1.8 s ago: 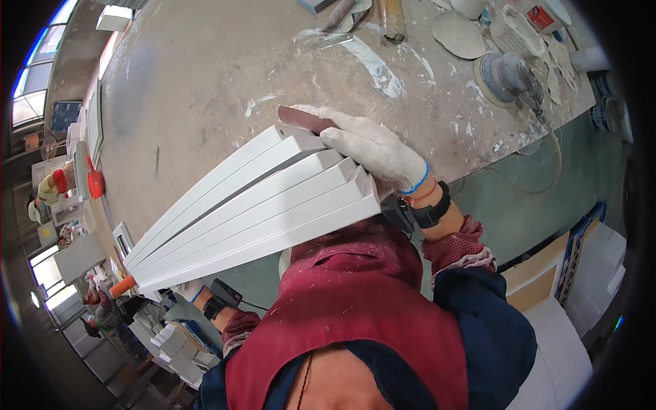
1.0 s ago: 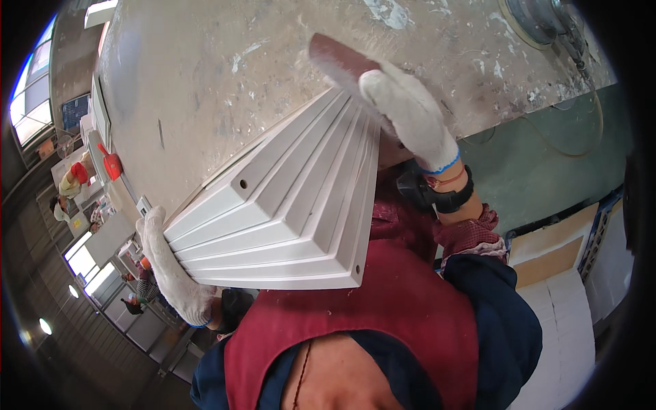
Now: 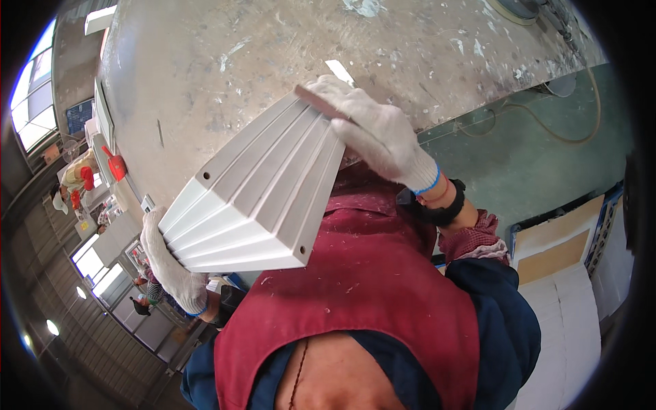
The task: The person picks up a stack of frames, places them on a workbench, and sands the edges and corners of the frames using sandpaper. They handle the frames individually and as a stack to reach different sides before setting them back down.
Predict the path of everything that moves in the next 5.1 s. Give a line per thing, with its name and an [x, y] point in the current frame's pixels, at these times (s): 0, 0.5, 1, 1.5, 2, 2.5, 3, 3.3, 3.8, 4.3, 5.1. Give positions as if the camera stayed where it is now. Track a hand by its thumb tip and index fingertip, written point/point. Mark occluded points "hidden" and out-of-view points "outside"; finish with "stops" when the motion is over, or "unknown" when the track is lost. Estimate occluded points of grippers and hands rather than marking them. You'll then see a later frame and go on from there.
stack of white frames: [251, 200] [247, 194] [255, 203] [268, 208] [280, 213] [291, 209] [278, 211] [282, 210] [279, 214] [281, 215] [272, 222]
folded reddish-brown sandpaper: [320, 102] [319, 83] [312, 82] [319, 93] [318, 89] [325, 81] [272, 156] [299, 91] [294, 96] [305, 94] [276, 160]
left hand: [205, 236]/[154, 213] [214, 240]/[152, 211] [209, 240]/[159, 216] [208, 242]/[162, 220] [216, 248]/[169, 224] [211, 248]/[173, 229] [208, 249]/[178, 230] [221, 251]/[177, 230] [224, 254]/[179, 233] [223, 251]/[179, 231] [222, 249]/[173, 226]
right hand: [332, 127]/[309, 88] [315, 108]/[297, 75] [308, 125]/[282, 89] [319, 139]/[296, 103] [331, 103]/[318, 76] [336, 96]/[328, 72] [323, 196]/[276, 166] [313, 110]/[290, 88] [305, 121]/[282, 95] [309, 115]/[297, 90] [321, 195]/[287, 161]

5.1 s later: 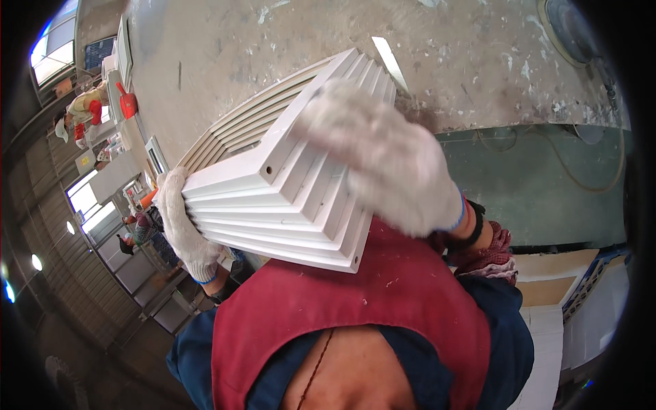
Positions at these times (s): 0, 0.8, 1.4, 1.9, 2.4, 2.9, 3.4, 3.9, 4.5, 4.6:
stack of white frames: [282, 184] [283, 173] [277, 164] [259, 141] [236, 105] [223, 94] [222, 84] [230, 89] [234, 88] [225, 86]
folded reddish-brown sandpaper: [308, 121] [383, 85] [373, 95] [365, 80] [338, 71] [330, 69] [303, 35] [297, 37] [334, 64] [324, 68]
left hand: [224, 203]/[177, 171] [220, 201]/[178, 170] [214, 190]/[162, 155] [215, 180]/[140, 127] [213, 172]/[136, 106] [204, 167]/[133, 99] [206, 159]/[137, 95] [208, 164]/[138, 101] [210, 171]/[139, 101] [206, 175]/[137, 101]
right hand: [346, 168]/[320, 125] [390, 105]/[382, 68] [378, 122]/[370, 78] [361, 112]/[360, 60] [328, 104]/[336, 54] [312, 104]/[324, 51] [302, 69]/[303, 22] [282, 75]/[285, 29] [329, 96]/[342, 50] [312, 113]/[326, 58]

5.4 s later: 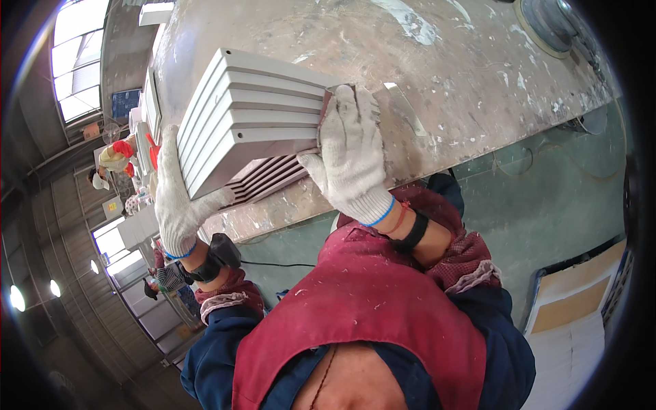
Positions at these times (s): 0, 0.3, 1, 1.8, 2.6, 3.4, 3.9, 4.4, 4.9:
folded reddish-brown sandpaper: [326, 108] [340, 104] [366, 96] [341, 83] [355, 91] [344, 68] [341, 65] [350, 74] [358, 83]
left hand: [236, 196]/[169, 131] [231, 191]/[170, 127] [216, 176]/[172, 121] [220, 169]/[171, 116] [219, 172]/[172, 122] [223, 177]/[172, 127] [217, 179]/[172, 126] [223, 176]/[170, 125] [216, 170]/[172, 121]
right hand: [306, 158]/[328, 104] [333, 136]/[361, 86] [353, 120]/[373, 91] [316, 103]/[337, 65] [327, 112]/[350, 76] [322, 107]/[347, 61] [294, 134]/[339, 65] [283, 133]/[321, 58] [300, 130]/[352, 67]

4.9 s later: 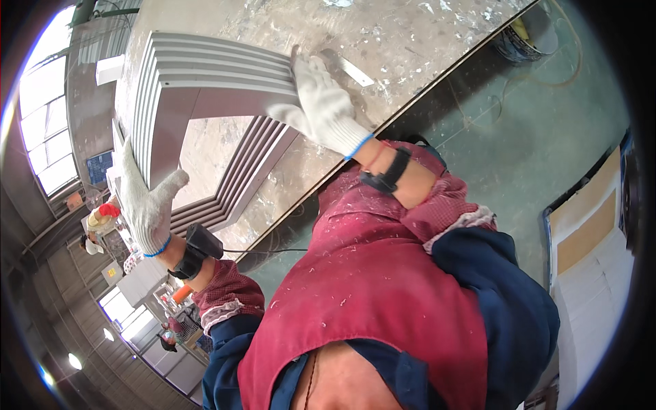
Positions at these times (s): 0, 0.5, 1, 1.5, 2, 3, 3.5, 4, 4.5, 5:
stack of white frames: [205, 123] [209, 132] [202, 126] [209, 124] [210, 125] [208, 120] [206, 117] [206, 111] stops
folded reddish-brown sandpaper: [294, 57] [275, 57] [251, 57] [294, 68] [279, 74] [304, 49] [292, 74] [250, 40] [195, 31] [220, 38]
left hand: [180, 174]/[134, 138] [181, 176]/[135, 139] [190, 173]/[135, 139] [189, 177]/[133, 145] [190, 182]/[137, 149] [172, 146]/[139, 110] [166, 142]/[139, 106] [169, 141]/[138, 107] [179, 145]/[138, 114] [183, 149]/[138, 117]
right hand: [251, 114]/[286, 48] [182, 163]/[193, 48] [227, 130]/[241, 55] [275, 116]/[294, 62] [281, 113]/[287, 74] [294, 90]/[306, 54] [288, 115]/[296, 82] [251, 68]/[261, 40] [214, 61]/[220, 39] [243, 68]/[243, 43]

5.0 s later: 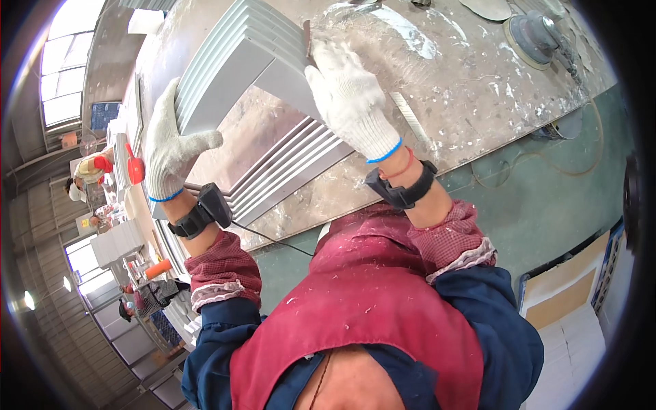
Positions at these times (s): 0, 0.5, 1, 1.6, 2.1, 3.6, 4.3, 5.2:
stack of white frames: [256, 102] [261, 112] [260, 153] [246, 177] [251, 167] [238, 220] [270, 242] [317, 243]
folded reddish-brown sandpaper: [308, 41] [398, 96] [480, 113] stops
left hand: [225, 140]/[180, 85] [223, 154]/[172, 95] [241, 196]/[183, 138] [259, 196]/[191, 144] [218, 238]/[201, 223] [243, 259]/[219, 243] [292, 302]/[226, 291] [330, 317]/[350, 296]
right hand: [316, 80]/[322, 53] [403, 120]/[405, 93] [499, 101]/[505, 70] [323, 135]/[335, 47] [367, 95]/[369, 44] [271, 177]/[265, 125] [310, 132]/[258, 107] [292, 187]/[282, 120]

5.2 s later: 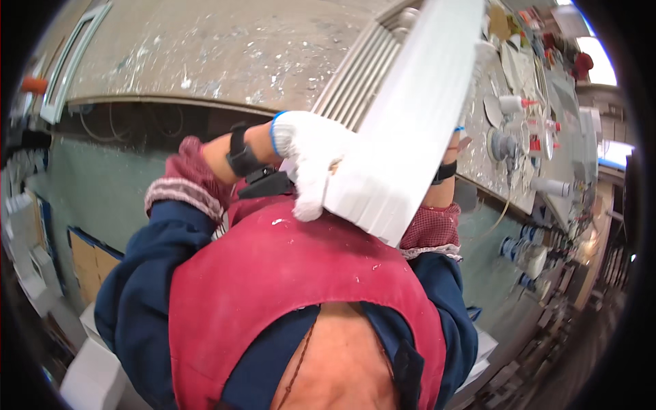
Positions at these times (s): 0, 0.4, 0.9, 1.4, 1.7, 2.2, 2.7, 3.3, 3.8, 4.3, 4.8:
stack of white frames: [400, 118] [339, 79] [366, 38] [376, 20] [380, 15] [384, 19] [389, 33] [393, 20] [392, 17] [403, 23] [384, 23]
folded reddish-brown sandpaper: [464, 143] [464, 143] [464, 143] [464, 143] [464, 143] [464, 143] [464, 143] [464, 143] [464, 143] [464, 143] [442, 130]
left hand: [304, 217]/[356, 195] [291, 151]/[312, 121] [310, 81]/[308, 62] [381, 53]/[383, 47] [373, 93]/[393, 50] outside [339, 20]/outside [340, 12]/outside [335, 6]/outside outside outside
right hand: [435, 74]/[435, 46] [383, 127]/[393, 75] [366, 167]/[453, 103] [373, 73]/[423, 60] [379, 70]/[412, 58] [374, 75]/[421, 54] [375, 80]/[429, 64] [381, 77]/[427, 65] [380, 72]/[424, 66] [402, 79]/[432, 68] [437, 130]/[459, 130]

